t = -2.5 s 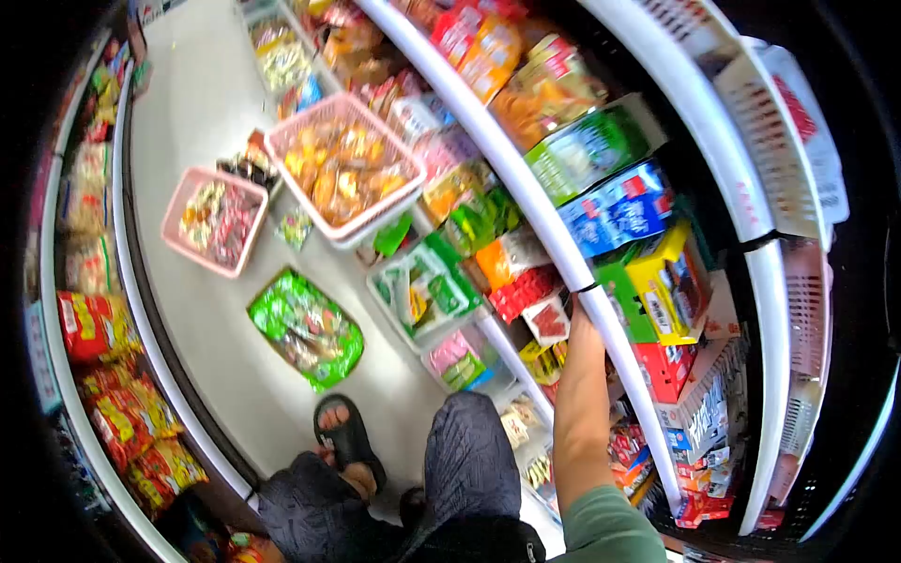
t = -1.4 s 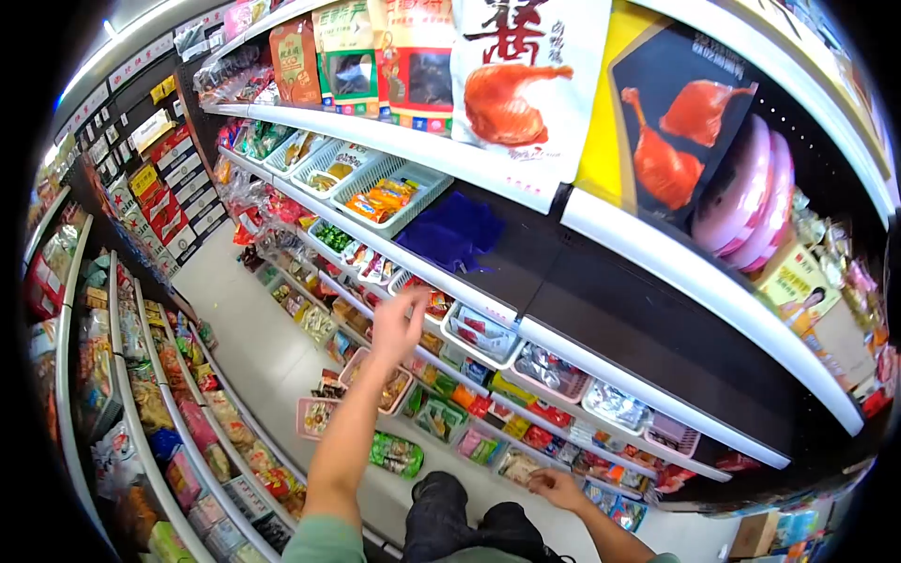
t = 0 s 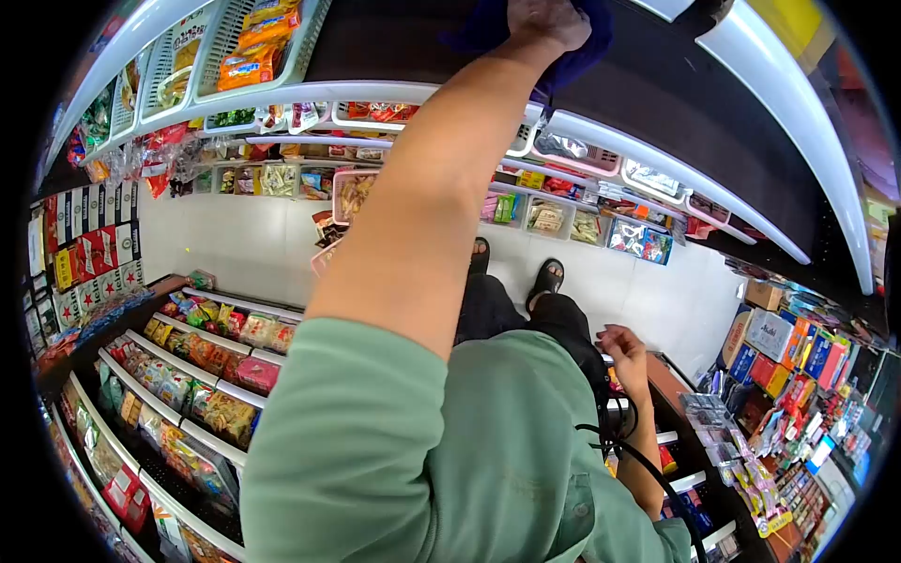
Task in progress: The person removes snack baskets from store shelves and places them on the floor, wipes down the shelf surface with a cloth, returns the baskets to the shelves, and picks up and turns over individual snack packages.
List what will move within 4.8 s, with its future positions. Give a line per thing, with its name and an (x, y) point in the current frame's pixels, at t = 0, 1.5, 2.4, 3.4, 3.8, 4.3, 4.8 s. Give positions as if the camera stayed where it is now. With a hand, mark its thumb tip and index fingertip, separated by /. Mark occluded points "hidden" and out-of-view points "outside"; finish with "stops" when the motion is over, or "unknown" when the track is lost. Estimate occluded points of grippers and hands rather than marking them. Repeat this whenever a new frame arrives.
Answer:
purple cloth: (563, 42) (401, 65) (578, 69) (573, 68) (634, 84) (660, 89) (650, 86)
left hand: outside (373, 74)/(386, 29) (573, 101)/(581, 28) (606, 65)/outside (671, 77)/(622, 5) (666, 86)/(642, 19) (663, 87)/(649, 25)
right hand: (605, 341)/(605, 330) (633, 338)/(632, 325) (598, 323)/(597, 307) (608, 319)/(610, 302) (611, 331)/(612, 316) stops

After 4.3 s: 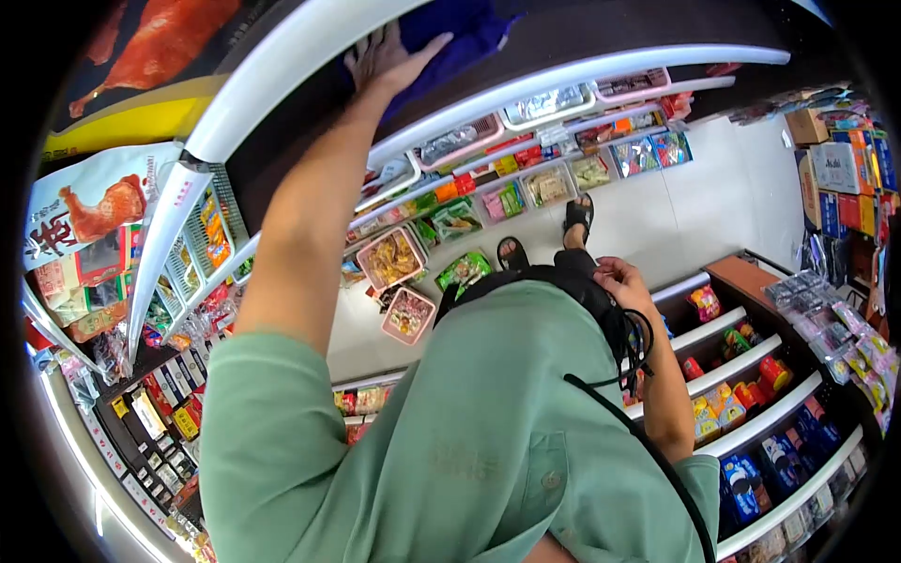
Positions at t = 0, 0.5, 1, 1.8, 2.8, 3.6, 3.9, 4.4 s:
purple cloth: (443, 45) (429, 54) (462, 32) (389, 109) (483, 58) (507, 19) outside (554, 15)
left hand: (439, 40)/(380, 14) (433, 45)/(385, 14) (482, 21)/outside (378, 139)/(374, 69) (477, 90)/(458, 23) outside outside (550, 13)/outside
right hand: (601, 274)/(601, 260) (605, 276)/(603, 261) (623, 261)/(622, 249) (608, 261)/(605, 249) (618, 247)/(617, 234) (623, 238)/(621, 230) (640, 253)/(639, 246) (658, 233)/(656, 223)

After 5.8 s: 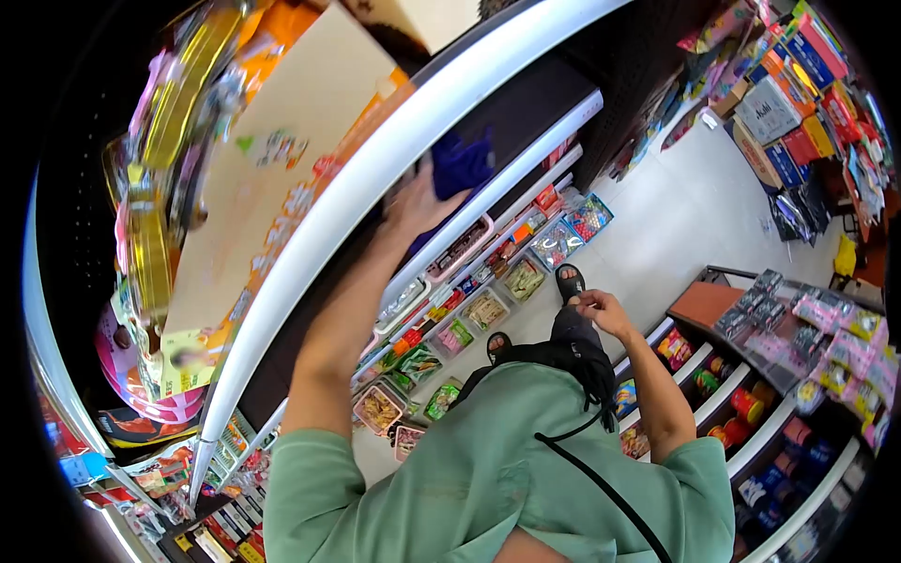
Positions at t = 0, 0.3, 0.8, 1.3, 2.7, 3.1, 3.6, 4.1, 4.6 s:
purple cloth: (456, 166) (472, 157) (465, 147) (466, 149) (518, 112) (525, 115) (533, 118) (530, 101) (532, 99)
left hand: (464, 195)/(421, 142) (468, 194)/(426, 143) (475, 126)/(419, 104) (468, 167)/(414, 135) (544, 69)/(502, 48) (555, 70)/(521, 48) (560, 81)/(545, 63) (569, 120)/(544, 118) (612, 104)/(594, 86)
right hand: (579, 312)/(579, 300) (593, 264)/(589, 256) (618, 263)/(614, 253) (496, 107)/(502, 102) (487, 52)/(489, 43) (512, 44)/(514, 38) (528, 45)/(531, 41) (524, 51)/(530, 55) (530, 58)/(534, 52)

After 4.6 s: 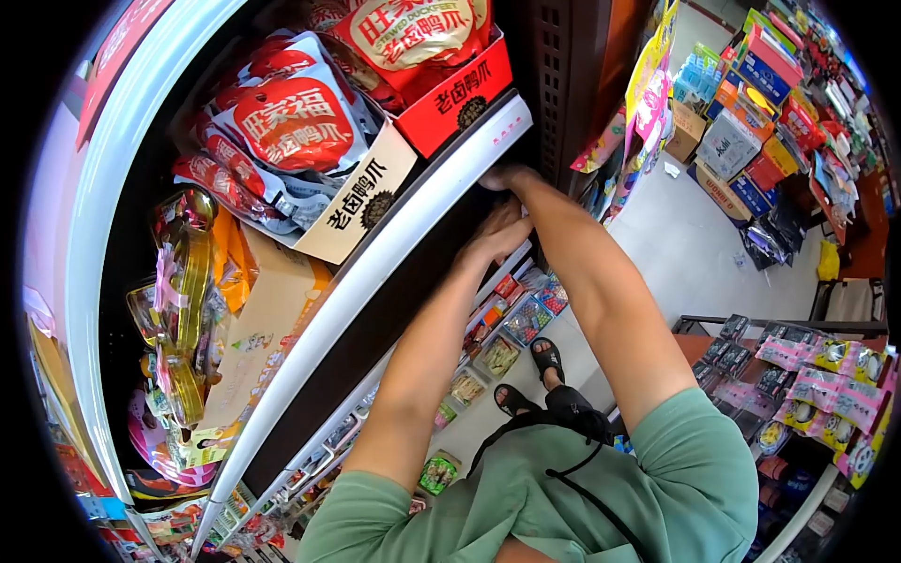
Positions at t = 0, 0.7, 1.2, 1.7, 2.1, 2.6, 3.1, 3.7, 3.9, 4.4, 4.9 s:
purple cloth: (469, 215) (464, 220) (458, 231) (496, 188) (462, 229) (447, 161) (455, 176) (459, 237) (399, 293) (342, 359) (401, 299)
left hand: (535, 214)/(523, 194) (448, 228)/(451, 207) (454, 241)/(458, 211) (486, 191)/(492, 168) (462, 247)/(481, 229) (445, 171)/(438, 149) (439, 172)/(443, 145) (441, 255)/(475, 245) (376, 299)/(399, 288) (338, 380)/(332, 347) (390, 325)/(414, 300)
right hand: (468, 169)/(475, 159) (436, 169)/(442, 144) (493, 284)/(489, 270) (600, 370)/(601, 365) (589, 338)/(584, 337) (611, 354)/(607, 355) (599, 359)/(597, 360) (589, 368)/(587, 369) (576, 357)/(574, 358) (576, 360)/(572, 360) (598, 356)/(597, 357)

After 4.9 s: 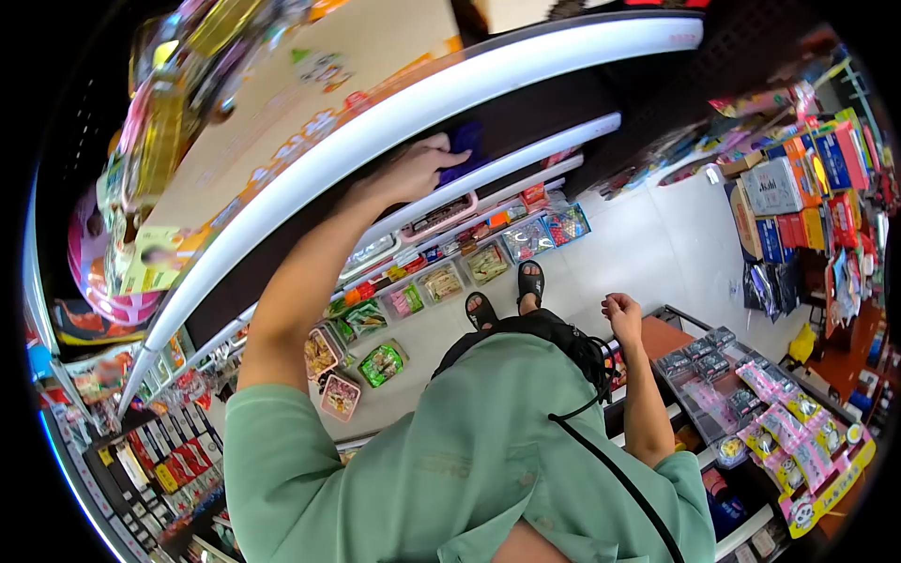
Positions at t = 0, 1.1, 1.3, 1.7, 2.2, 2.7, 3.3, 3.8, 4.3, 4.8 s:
purple cloth: (456, 149) (555, 99) (561, 101) (576, 114) (565, 78) hidden hidden hidden hidden hidden
left hand: (432, 172)/(470, 156) (543, 93)/(546, 77) (539, 106)/(558, 95) (552, 123)/(581, 113) (544, 77)/(570, 71) (534, 68)/(549, 49) (315, 184)/(315, 159) (323, 173)/(319, 150) (549, 102)/(553, 82) (300, 220)/(299, 199)
right hand: (610, 298)/(606, 298) (620, 315)/(617, 315) (617, 313)/(614, 312) (622, 322)/(619, 322) (622, 322)/(617, 321) (623, 334)/(620, 336) (602, 292)/(599, 292) (609, 310)/(606, 309) (635, 298)/(632, 299) (581, 266)/(581, 267)

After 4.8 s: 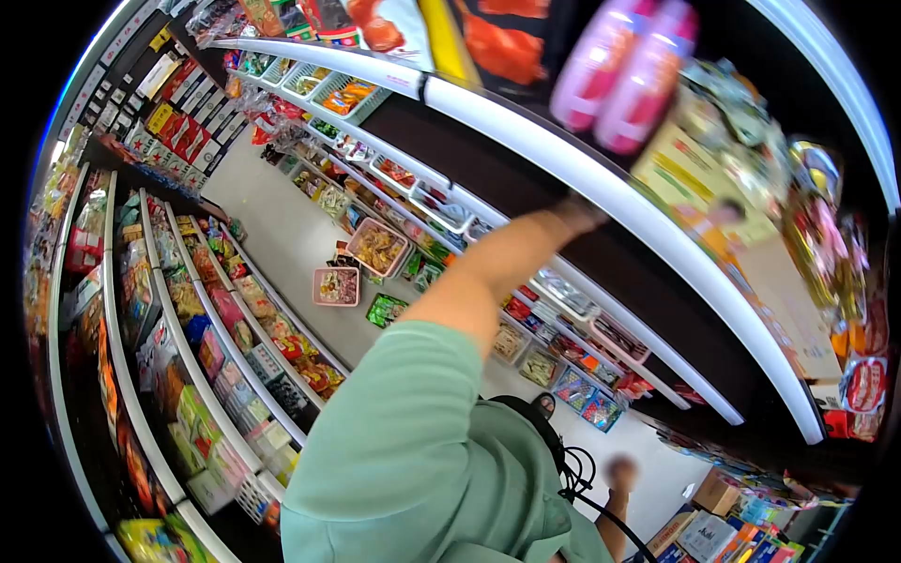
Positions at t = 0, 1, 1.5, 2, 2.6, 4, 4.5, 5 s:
purple cloth: hidden (600, 242) (596, 263) (569, 246) (538, 226) (719, 464) (634, 478) (596, 495)
left hand: (600, 234)/(612, 223) (591, 232)/(604, 223) (580, 245)/(594, 259) (397, 115)/(400, 108) (541, 225)/(548, 217) (725, 457)/(726, 460) (640, 472)/(651, 468) (604, 488)/(613, 482)
right hand: (617, 457)/(616, 457) (529, 442)/(525, 441) (501, 480)/(498, 484) (534, 427)/(532, 424) (508, 474)/(509, 472) (584, 498)/(581, 494) (646, 516)/(651, 510) (617, 546)/(623, 542)

